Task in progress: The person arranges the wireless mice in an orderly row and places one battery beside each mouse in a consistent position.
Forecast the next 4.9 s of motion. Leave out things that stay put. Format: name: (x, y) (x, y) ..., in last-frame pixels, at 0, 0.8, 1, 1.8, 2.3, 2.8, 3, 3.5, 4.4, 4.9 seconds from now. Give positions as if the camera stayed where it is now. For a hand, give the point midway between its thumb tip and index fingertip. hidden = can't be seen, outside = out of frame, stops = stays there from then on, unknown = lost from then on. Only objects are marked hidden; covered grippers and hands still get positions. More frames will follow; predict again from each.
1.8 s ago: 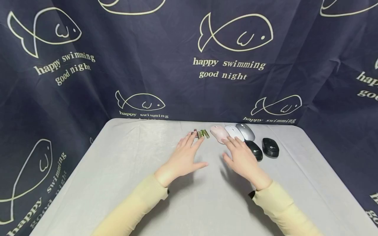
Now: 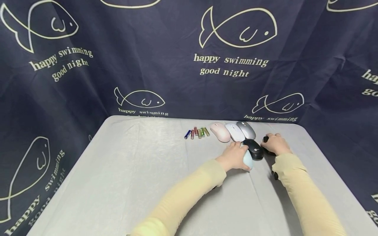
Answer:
light blue wireless mouse: (246, 159) (247, 158) (247, 158) (239, 158) (233, 158) (223, 159) (217, 158) (201, 152) (177, 153) (168, 153)
left hand: (253, 158) (254, 160) (254, 161) (246, 161) (241, 161) (231, 161) (226, 161) (210, 155) (186, 154) (176, 155)

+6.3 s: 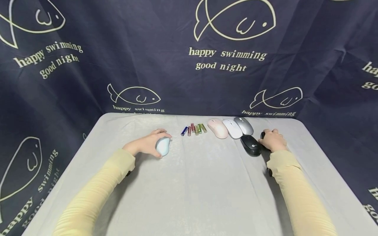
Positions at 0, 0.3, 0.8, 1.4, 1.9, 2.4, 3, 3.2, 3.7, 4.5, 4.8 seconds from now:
black wireless mouse: (251, 145) (251, 145) (251, 145) (251, 145) (251, 145) (251, 145) (248, 142) (248, 142) (246, 141) (237, 139) (231, 138)
right hand: (267, 135) (266, 135) (267, 135) (267, 136) (266, 130) (256, 134) (249, 140) (250, 140) (248, 140) (238, 135) (232, 134)

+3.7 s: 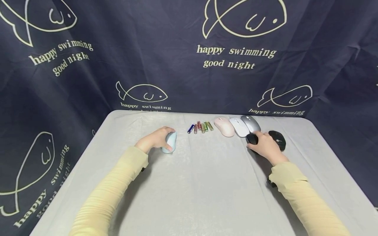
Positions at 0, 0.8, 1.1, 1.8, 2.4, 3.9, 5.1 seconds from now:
black wireless mouse: (253, 140) (244, 138) (237, 137) (220, 133) (208, 136) (201, 142) (204, 145)
right hand: (255, 139) (245, 134) (239, 132) (222, 129) (210, 132) (203, 138) (210, 131)

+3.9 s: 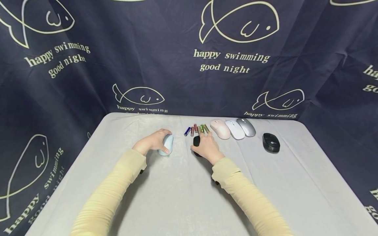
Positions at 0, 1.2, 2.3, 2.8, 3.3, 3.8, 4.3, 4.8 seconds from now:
right hand: (199, 140) (207, 133) (242, 128) (255, 130) (264, 134) (272, 138) stops

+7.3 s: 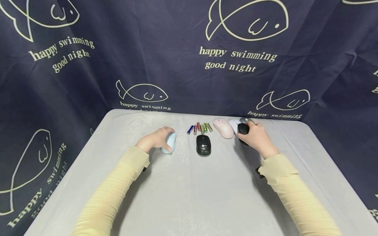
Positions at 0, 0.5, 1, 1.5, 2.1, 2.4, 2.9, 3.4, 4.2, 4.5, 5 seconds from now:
black wireless mouse: (243, 132) (239, 134) (235, 138) (232, 142) (230, 145) stops
right hand: (246, 129) (241, 131) (237, 135) (234, 140) (233, 143) (232, 143) (232, 144) (232, 141) (233, 129) (232, 126) (229, 123)

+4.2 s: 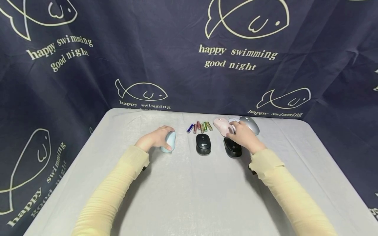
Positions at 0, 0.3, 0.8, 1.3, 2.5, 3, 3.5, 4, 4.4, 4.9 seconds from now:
pink wireless mouse: (223, 127) (223, 127) (223, 127) (220, 125) (219, 125) (219, 125) (219, 123) (216, 120) (215, 121) (207, 128)
right hand: (233, 129) (232, 125) (229, 122) (224, 122) (223, 122) (222, 122) (222, 119) (220, 116) (219, 116) (209, 123)

